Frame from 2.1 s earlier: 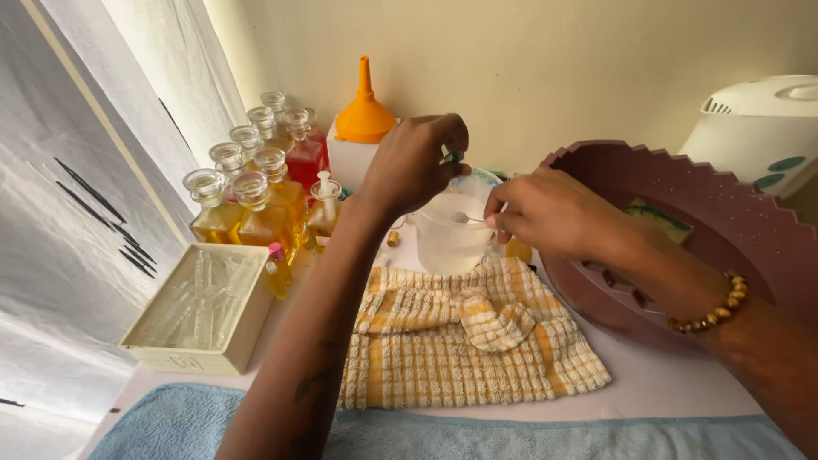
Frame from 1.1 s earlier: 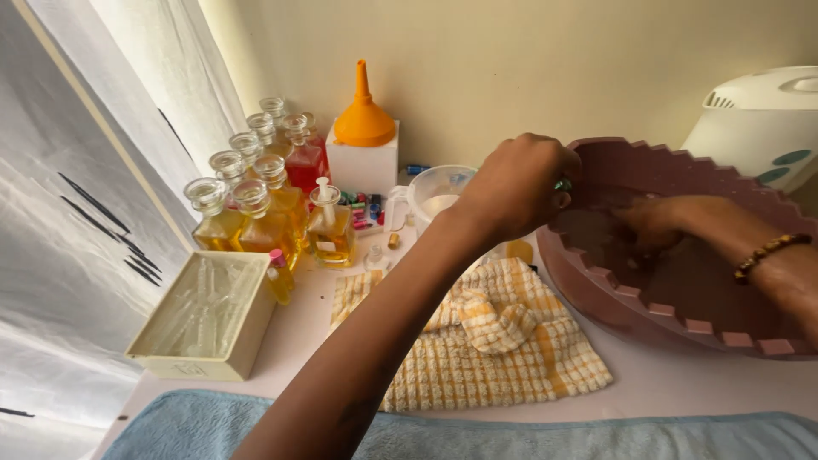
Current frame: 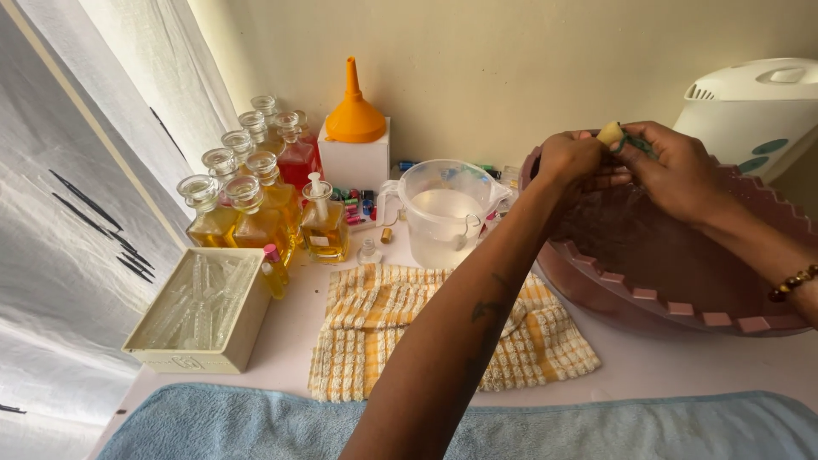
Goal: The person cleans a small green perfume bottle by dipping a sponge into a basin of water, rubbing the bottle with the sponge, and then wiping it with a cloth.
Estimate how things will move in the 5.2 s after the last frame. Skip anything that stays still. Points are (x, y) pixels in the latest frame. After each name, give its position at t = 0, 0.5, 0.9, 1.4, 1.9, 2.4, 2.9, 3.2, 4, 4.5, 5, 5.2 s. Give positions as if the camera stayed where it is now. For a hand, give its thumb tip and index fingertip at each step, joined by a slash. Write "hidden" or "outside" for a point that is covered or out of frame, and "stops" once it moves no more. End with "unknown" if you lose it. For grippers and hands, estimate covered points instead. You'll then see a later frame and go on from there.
small green perfume bottle: hidden hidden hidden hidden (605, 146) (615, 148) (626, 151) (633, 152) hidden hidden hidden hidden
yellow and green sponge: (619, 138) (629, 143) (634, 129) (616, 150) (619, 139) (609, 142) (629, 139) (632, 147) (625, 144) (605, 140) (611, 141) (616, 143)
left hand: (613, 148)/(607, 141) (611, 150)/(620, 139) (630, 157)/(636, 148) (596, 151)/(608, 151) (605, 144)/(608, 153) (588, 157)/(600, 158) (613, 154)/(622, 147) (631, 155)/(624, 158) (601, 142)/(603, 159) (613, 137)/(611, 135) (590, 145)/(595, 141) (606, 141)/(612, 135)
right hand: (617, 144)/(612, 130) (612, 154)/(616, 134) (633, 128)/(636, 150) (622, 138)/(612, 136) (616, 135)/(607, 136) (605, 151)/(595, 134) (627, 131)/(620, 152) (636, 126)/(626, 148) (627, 133)/(623, 147) (619, 134)/(609, 129) (604, 149)/(598, 121) (619, 135)/(623, 130)

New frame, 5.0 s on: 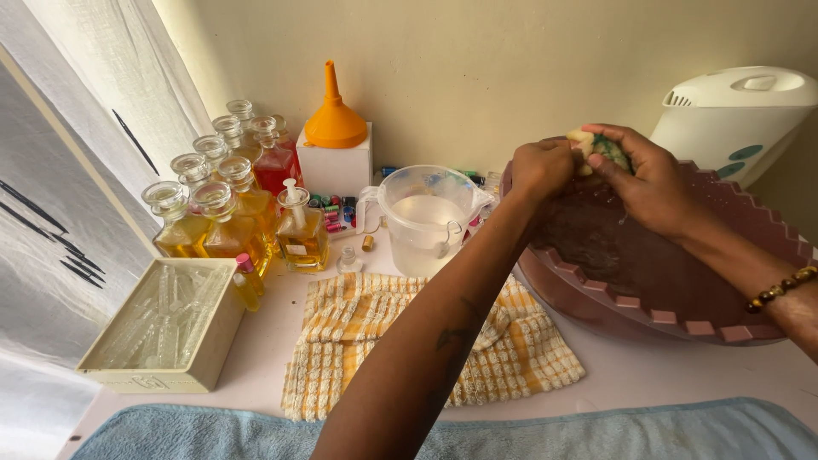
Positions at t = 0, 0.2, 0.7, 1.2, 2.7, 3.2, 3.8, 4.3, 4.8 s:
small green perfume bottle: hidden hidden hidden (586, 150) hidden (612, 160) (595, 155) (582, 152) (592, 162)
yellow and green sponge: (598, 151) (603, 152) (612, 155) (604, 188) (598, 168) (617, 159) (603, 183) (587, 231) (606, 168)
left hand: (577, 154)/(582, 150) (593, 151)/(598, 145) (598, 165)/(607, 155) (590, 161)/(583, 166) (568, 157)/(579, 150) (624, 167)/(613, 162) (581, 170)/(590, 169) (575, 147)/(568, 151) (593, 164)/(587, 161)
right hand: (592, 159)/(585, 130) (605, 144)/(609, 139) (599, 149)/(604, 153) (589, 173)/(595, 181) (598, 164)/(594, 145) (619, 139)/(635, 176) (601, 181)/(598, 169) (601, 235)/(604, 223) (613, 156)/(607, 137)

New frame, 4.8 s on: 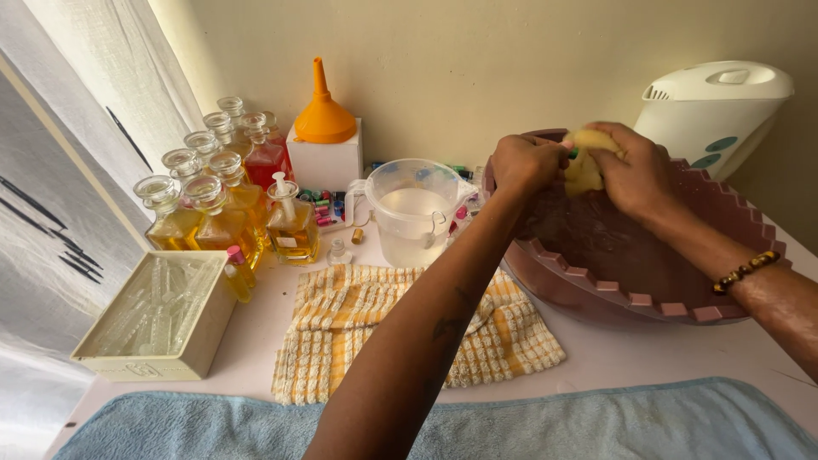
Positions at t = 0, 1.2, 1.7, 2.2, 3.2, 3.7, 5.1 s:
yellow and green sponge: (585, 160) (583, 160) (571, 162) (587, 163) (581, 174) (559, 231) (579, 159)
left hand: (571, 155)/(565, 153) (575, 142)/(577, 153) (552, 152)/(567, 140) (578, 163)/(579, 164) (565, 148)/(573, 156) (570, 146)/(559, 151) (565, 160)/(575, 152)
right hand: (591, 148)/(586, 129) (578, 159)/(580, 151) (569, 156)/(569, 139) (583, 137)/(574, 140) (581, 163)/(577, 159) (564, 244)/(554, 230) (568, 159)/(562, 141)

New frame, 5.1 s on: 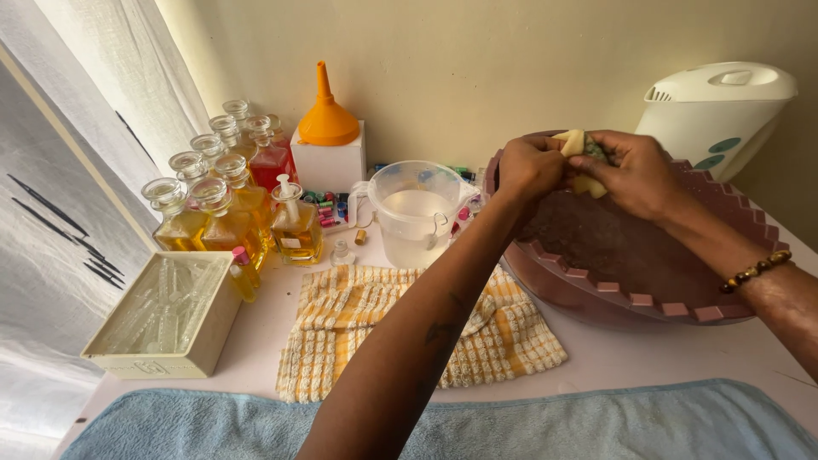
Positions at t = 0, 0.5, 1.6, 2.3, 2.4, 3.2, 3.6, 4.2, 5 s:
small green perfume bottle: hidden hidden hidden (551, 146) (560, 149) (543, 142) (558, 145) (591, 144) (579, 138)
yellow and green sponge: (583, 161) (585, 153) (588, 170) (586, 218) (595, 175) (591, 176) (598, 209) (625, 158) (623, 160)
left hand: (568, 162)/(578, 154) (576, 141)/(568, 149) (580, 143)/(568, 154) (559, 145)/(560, 146) (576, 145)/(572, 148) (559, 141)/(563, 139) (581, 137)/(546, 138) (593, 122)/(585, 140) (594, 135)/(589, 131)
right hand: (571, 162)/(566, 143) (584, 144)/(576, 136) (593, 164)/(583, 157) (571, 197)/(568, 187) (579, 172)/(589, 159) (572, 176)/(576, 159) (599, 208)/(573, 188) (594, 149)/(597, 140) (594, 156)/(605, 145)

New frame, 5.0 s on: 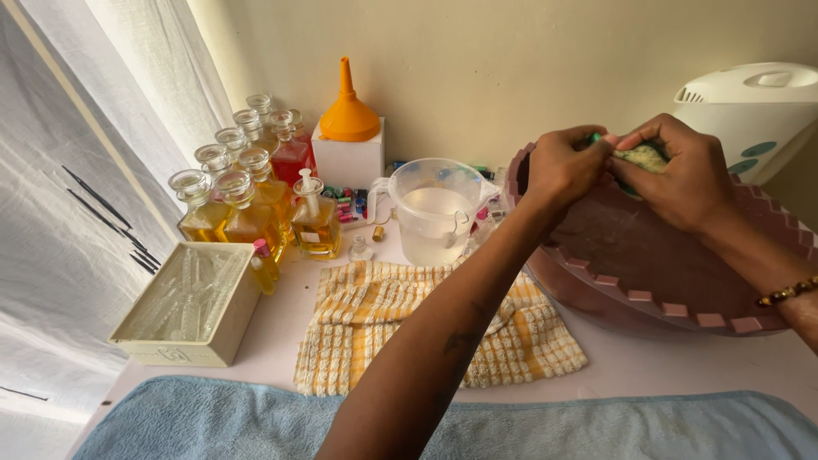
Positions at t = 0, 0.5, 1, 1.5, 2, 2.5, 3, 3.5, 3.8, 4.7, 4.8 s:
yellow and green sponge: (642, 162) (640, 157) (642, 161) (646, 156) (639, 160) (636, 151) (624, 167) (634, 160) (637, 162) (634, 171) (632, 169)
left hand: (612, 137)/(607, 133) (594, 134)/(607, 141) (604, 125)/(595, 172) (590, 136)/(589, 113) (598, 145)/(600, 123) (603, 143)/(602, 153) (586, 124)/(584, 161) (600, 132)/(595, 148) (596, 129)/(598, 160) (601, 147)/(601, 162) (603, 140)/(603, 142)
right hand: (611, 158)/(623, 147) (613, 151)/(618, 139) (614, 155)/(621, 144) (618, 142)/(635, 129) (611, 159)/(626, 140) (610, 154)/(611, 135) (610, 142)/(595, 135) (606, 155)/(608, 144) stops

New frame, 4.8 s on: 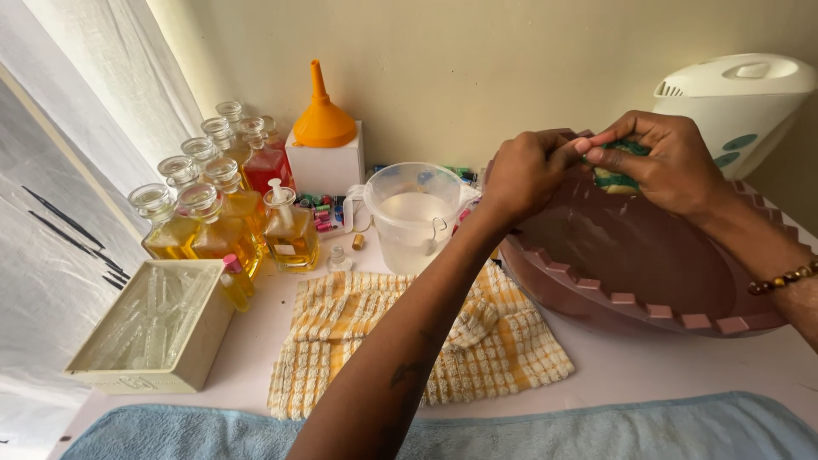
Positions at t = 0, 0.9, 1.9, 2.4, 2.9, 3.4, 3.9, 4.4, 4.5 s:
yellow and green sponge: (617, 167) (616, 181) (617, 156) (614, 162) (612, 156) (625, 151) (620, 153) (615, 156) (609, 159)
left hand: (587, 139)/(587, 141) (574, 152)/(577, 144) (582, 117)/(561, 168) (582, 140)/(577, 156) (575, 119)/(573, 166) (596, 140)/(571, 156) (586, 118)/(560, 166) (589, 137)/(565, 173) (582, 134)/(568, 175)
right hand: (591, 158)/(593, 148) (593, 156)/(587, 150) (599, 142)/(590, 140) (595, 159)/(588, 148) (600, 152)/(586, 133) (608, 145)/(604, 133) (608, 150)/(602, 135) (605, 156)/(591, 138) (607, 158)/(590, 141)

